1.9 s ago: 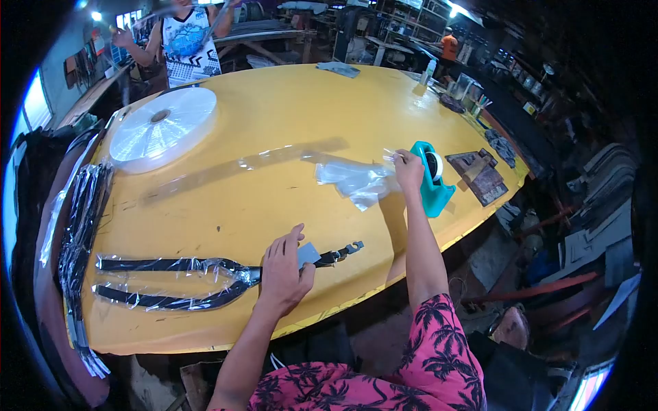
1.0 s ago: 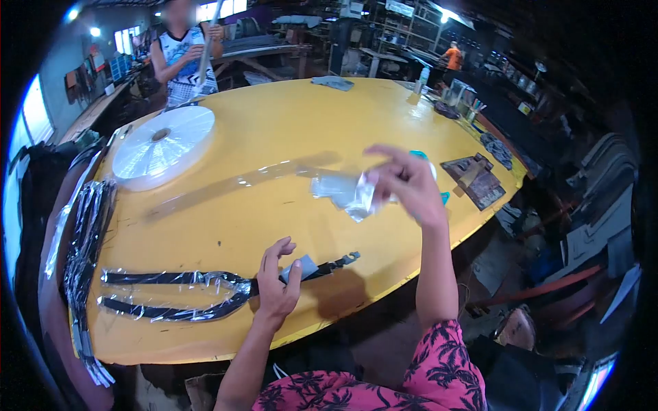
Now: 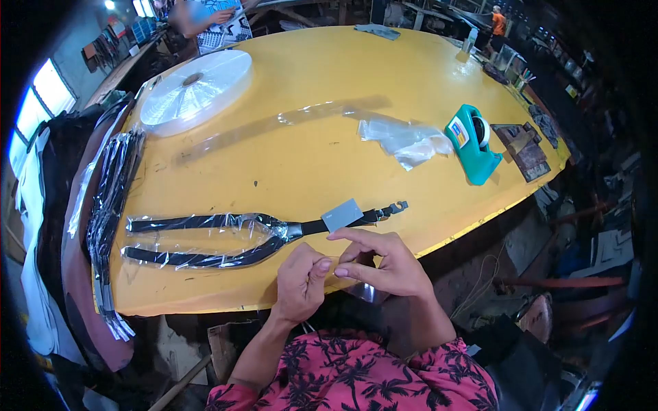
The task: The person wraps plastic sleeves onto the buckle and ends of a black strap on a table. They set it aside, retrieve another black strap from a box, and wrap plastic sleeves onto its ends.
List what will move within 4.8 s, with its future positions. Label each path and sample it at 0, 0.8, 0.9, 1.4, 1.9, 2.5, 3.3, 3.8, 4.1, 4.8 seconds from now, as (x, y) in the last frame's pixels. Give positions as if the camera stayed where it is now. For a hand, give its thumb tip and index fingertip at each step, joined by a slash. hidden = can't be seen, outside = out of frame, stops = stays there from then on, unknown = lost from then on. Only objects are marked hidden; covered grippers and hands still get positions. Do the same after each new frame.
short clear plastic sleeve: (357, 286) (344, 283) (344, 283) (340, 283) (377, 268) (436, 223) (427, 236) (416, 245) (412, 246) (400, 242)
left hand: (331, 262)/(326, 265) (306, 259)/(319, 258) (314, 262)/(322, 263) (308, 258)/(311, 268) (356, 256)/(350, 247) (398, 220)/(389, 206) (382, 226)/(382, 213) (382, 239)/(384, 226) (383, 248)/(386, 224) (355, 247)/(359, 216)
right hand: (342, 272)/(330, 236) (336, 273)/(322, 234) (336, 274)/(320, 232) (330, 277)/(317, 238) (374, 263)/(370, 228) (437, 218)/(435, 195) (429, 233)/(428, 201) (420, 240)/(415, 207) (409, 242)/(397, 208) (396, 238)/(385, 206)

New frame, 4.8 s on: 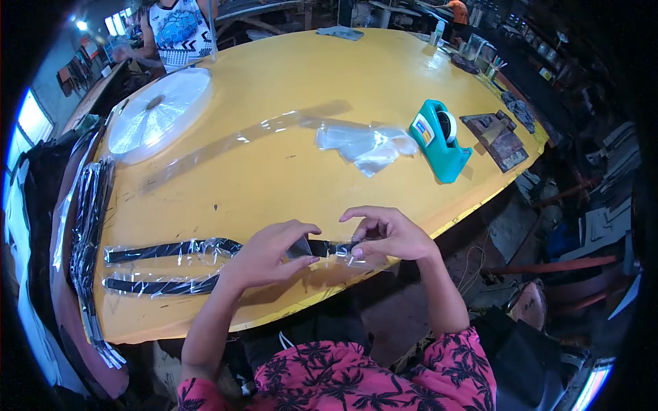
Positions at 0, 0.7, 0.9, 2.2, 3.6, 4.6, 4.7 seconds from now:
short clear plastic sleeve: (360, 257) (360, 253) (365, 244) (353, 259) (347, 253) stops
left hand: (313, 266)/(315, 234) (322, 269)/(319, 238) (321, 263)/(317, 239) (318, 263)/(313, 240) (316, 274)/(311, 240) (301, 279)/(314, 237) (298, 264)/(309, 236)
right hand: (355, 254)/(341, 220) (356, 242)/(345, 213) (367, 237)/(357, 208) (349, 254)/(331, 217) (342, 248)/(329, 215) (347, 248)/(334, 216) (347, 248)/(335, 214)

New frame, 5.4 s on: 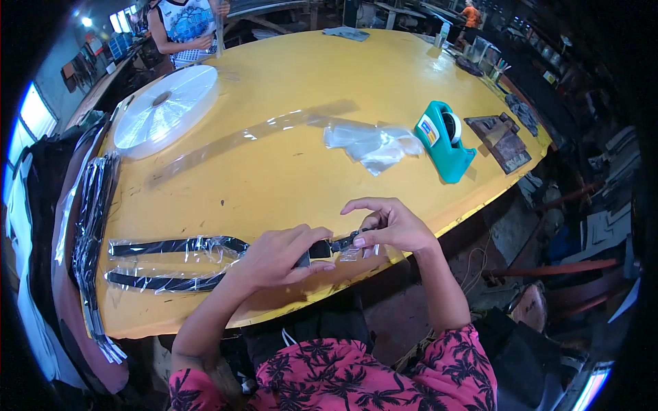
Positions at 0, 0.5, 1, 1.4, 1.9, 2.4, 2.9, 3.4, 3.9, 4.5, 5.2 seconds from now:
short clear plastic sleeve: (359, 250) (358, 255) (351, 258) (345, 255) (343, 252) (342, 252) (355, 247) (363, 255) (353, 262) (351, 252) (343, 260)
left hand: (330, 266)/(328, 236) (326, 264)/(318, 236) (326, 265)/(317, 229) (320, 265)/(312, 224) (309, 255)/(307, 232) (314, 258)/(310, 234) (315, 272)/(310, 247) (319, 261)/(317, 258) (319, 267)/(316, 261) (307, 256)/(316, 243) (309, 255)/(314, 219)
right hand: (356, 245)/(343, 213) (352, 247)/(339, 217) (340, 250)/(329, 223) (336, 247)/(324, 222) (337, 246)/(327, 219) (332, 248)/(321, 220) (345, 243)/(335, 215) (346, 253)/(332, 221) (336, 266)/(318, 232) (335, 256)/(320, 223) (321, 261)/(307, 222)

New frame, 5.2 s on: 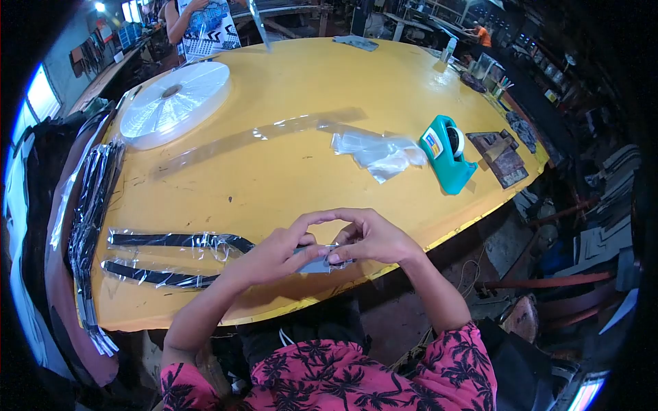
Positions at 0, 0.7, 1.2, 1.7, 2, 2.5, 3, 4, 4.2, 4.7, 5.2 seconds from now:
black Y-shaped strap with buckle and gray tag: (258, 253) (258, 253) (258, 254) (259, 254) (260, 253) (262, 253) (260, 251) (266, 243) (267, 243) (263, 244) (261, 243)
short clear plastic sleeve: (352, 260) (348, 257) (353, 255) (347, 255) (347, 253) (371, 232) (361, 231) (346, 232) (335, 234) (322, 238) (319, 239)
left hand: (319, 254)/(325, 220) (313, 240)/(313, 207) (314, 252)/(320, 215) (310, 245)/(319, 213) (315, 246)/(319, 214) (307, 244)/(314, 218) (308, 247)/(310, 214) (267, 251)/(268, 245) (263, 251)/(266, 242) (248, 240)/(260, 214) (246, 238)/(257, 210)
right hand: (331, 260)/(318, 222) (325, 256)/(314, 222) (326, 255)/(314, 216) (333, 259)/(317, 223) (327, 255)/(314, 216) (402, 229)/(390, 204) (323, 249)/(306, 216) (303, 243)/(292, 211) (286, 246)/(277, 218) (278, 245)/(270, 219) (274, 247)/(265, 219)

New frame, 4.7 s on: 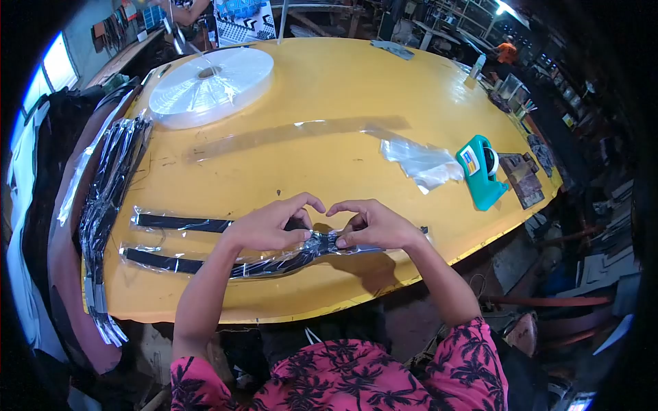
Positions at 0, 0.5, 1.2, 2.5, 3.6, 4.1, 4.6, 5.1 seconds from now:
left hand: (306, 237)/(319, 212) (303, 235)/(317, 208) (307, 237)/(314, 201) (301, 242)/(303, 216) (306, 273)/(312, 248) (307, 274)/(313, 250) (308, 277)/(316, 253) (302, 274)/(309, 252)
right hand: (339, 246)/(328, 218) (334, 247)/(322, 217) (331, 247)/(319, 208) (324, 247)/(311, 209) (382, 232)/(378, 216) (322, 241)/(310, 221) (468, 191)/(468, 178) (500, 176)/(501, 176)

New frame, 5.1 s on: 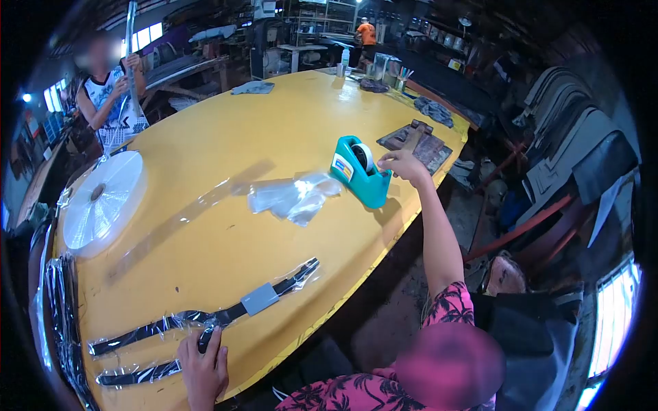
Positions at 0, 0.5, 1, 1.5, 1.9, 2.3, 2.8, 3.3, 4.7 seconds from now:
small piece of clear tape: hidden (385, 171) (387, 176) (373, 208) (250, 254) (206, 308) (210, 317) stops
right hand: (377, 166)/(381, 163) (389, 172)/(393, 166) (386, 180)/(391, 174) (376, 207)/(374, 197) (257, 248)/(253, 248) (206, 296)/(207, 297) (212, 309)/(212, 316) (212, 313)/(214, 317) (214, 319)/(216, 301)

